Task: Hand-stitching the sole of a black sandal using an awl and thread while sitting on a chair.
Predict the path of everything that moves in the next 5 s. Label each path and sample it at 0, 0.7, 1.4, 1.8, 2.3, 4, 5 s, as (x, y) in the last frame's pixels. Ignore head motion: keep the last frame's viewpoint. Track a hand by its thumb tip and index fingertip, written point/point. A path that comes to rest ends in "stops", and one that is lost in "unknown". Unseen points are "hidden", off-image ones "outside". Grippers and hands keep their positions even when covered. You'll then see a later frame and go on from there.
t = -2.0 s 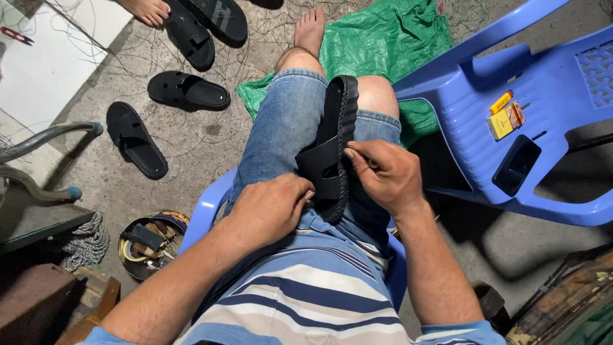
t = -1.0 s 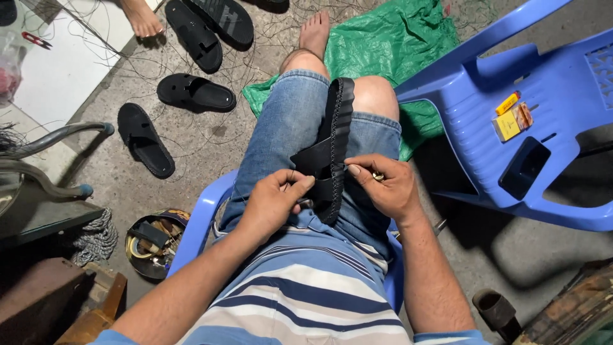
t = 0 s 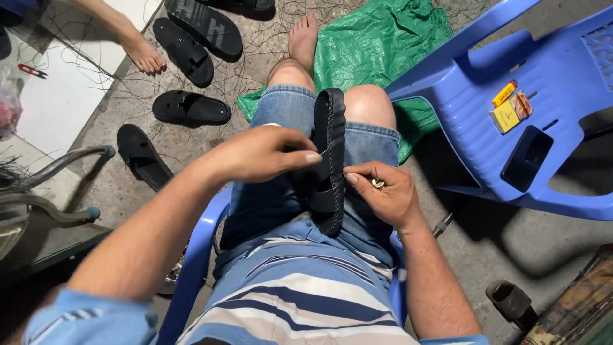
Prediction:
black sandal with stitched sole edge: (328, 163) (333, 153) (333, 154) (334, 154) (330, 156) (342, 165) (327, 155)
wooden-handled awl: (377, 182) (422, 170) (396, 188) (363, 189) (362, 189) (471, 138) (347, 174)
dark stitching thread: (343, 172) hidden hidden (334, 189) (329, 190) hidden hidden
left hand: (313, 160)/(315, 157) (332, 167)/(316, 173) (318, 182)/(321, 161) (323, 179)/(306, 173) (297, 144)/(292, 134) (174, 119)/(180, 98) (320, 177)/(324, 145)
right hand: (348, 174)/(344, 166) (407, 146)/(401, 135) (373, 182)/(387, 151) (334, 195)/(352, 168) (335, 194)/(352, 169) (458, 129)/(463, 108) (355, 178)/(341, 168)

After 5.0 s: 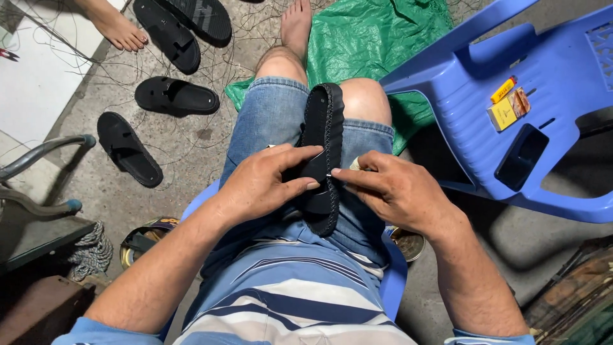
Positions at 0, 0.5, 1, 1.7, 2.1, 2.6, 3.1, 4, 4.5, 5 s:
black sandal with stitched sole edge: (323, 159) (322, 159) (324, 159) (324, 169) (322, 169) (322, 175) (322, 168) (324, 169) (325, 169) (329, 160)
wooden-handled awl: (343, 176) (348, 179) (353, 182) (358, 195) stops
left hand: (315, 183)/(320, 149) (318, 182)/(323, 148) (313, 185)/(320, 149) (310, 185)/(318, 153) (306, 196)/(317, 161) (306, 194)/(315, 160) (308, 186)/(316, 153) stops
right hand: (352, 185)/(337, 173) (352, 188)/(335, 176) (367, 197)/(365, 174) outside (593, 316)/outside (581, 311)/outside outside outside outside outside/(530, 339)

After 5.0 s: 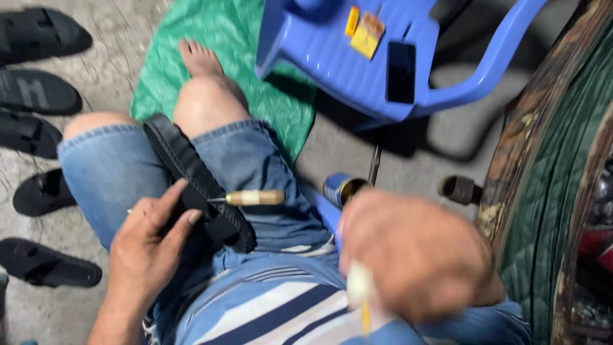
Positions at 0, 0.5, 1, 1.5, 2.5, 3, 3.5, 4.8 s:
black sandal with stitched sole edge: (199, 184) (208, 183) (192, 197) (169, 209) (180, 200) (172, 203) (159, 211) (151, 218)
wooden-handled awl: (252, 198) (252, 198) (248, 193) hidden hidden hidden hidden (364, 120)
cigarette butt: (366, 318) (356, 191) hidden hidden hidden hidden hidden hidden
left hand: (194, 218)/(184, 183) (200, 215)/(191, 182) (198, 220)/(182, 190) (142, 259)/(152, 250) (179, 207)/(176, 188) (157, 219)/(194, 186) (192, 227)/(191, 203) (143, 239)/(153, 200)
right hand: (393, 293)/(369, 291) (359, 195)/(357, 186) (255, 197)/(237, 179) (232, 223)/(209, 212) (232, 219)/(211, 206) (253, 223)/(223, 204) (261, 208)/(207, 191) (331, 136)/(318, 116)

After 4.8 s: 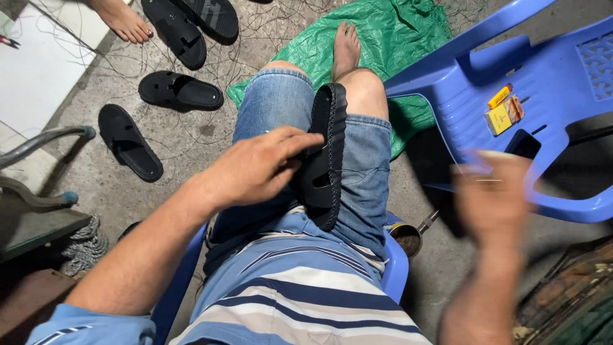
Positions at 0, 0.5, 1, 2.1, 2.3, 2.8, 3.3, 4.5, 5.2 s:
wooden-handled awl: (488, 180) (375, 173) (382, 173) (383, 175) (383, 178) (384, 187) hidden hidden hidden
dark stitching thread: hidden (350, 167) (353, 169) (351, 172) (349, 174) (352, 184) hidden hidden hidden
left hand: (294, 169)/(321, 145) (287, 86)/(297, 105) (217, 52)/(206, 37) (311, 161)/(324, 144) (323, 155)/(329, 139) (296, 143)/(302, 137) (298, 172)/(296, 135) (335, 179)/(335, 137) (306, 177)/(311, 155)
right hand: (464, 177)/(464, 155) (351, 174)/(350, 168) (357, 171)/(359, 171) (355, 173)/(356, 168) (352, 173)/(354, 169) (360, 183)/(358, 179) (430, 197)/(418, 172) (358, 180)/(344, 168) (349, 179)/(346, 169)

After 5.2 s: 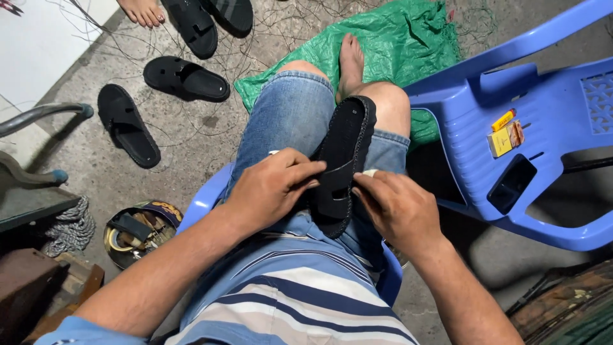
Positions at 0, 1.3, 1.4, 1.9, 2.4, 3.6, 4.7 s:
dark stitching thread: hidden (350, 156) hidden hidden hidden hidden (362, 180)
left hand: (317, 183)/(324, 161) (342, 163)/(348, 155) (331, 160)/(336, 143) (318, 166)/(360, 164) (341, 177)/(362, 153) (316, 202)/(330, 197) (325, 168)/(343, 162)
right hand: (359, 189)/(357, 179) (357, 192)/(355, 179) (358, 192)/(355, 180) (360, 199)/(353, 178) (407, 207)/(387, 175) (597, 201)/outside (365, 181)/(364, 178)

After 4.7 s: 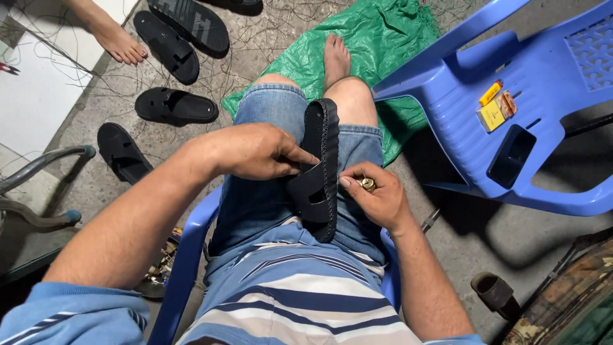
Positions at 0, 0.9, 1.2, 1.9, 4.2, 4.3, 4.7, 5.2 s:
wooden-handled awl: (367, 183) (341, 183) (335, 178) hidden hidden hidden (359, 184) (365, 185)
left hand: (295, 172)/(315, 163) (299, 188)/(303, 154) (311, 188)/(315, 152) (275, 182)/(279, 175) (304, 199)/(307, 197) (298, 197)/(307, 186) (280, 170)/(288, 174) (300, 170)/(315, 157)
right hand: (341, 179)/(340, 176) (356, 196)/(331, 176) (348, 187)/(330, 176) (340, 194)/(327, 178) unknown

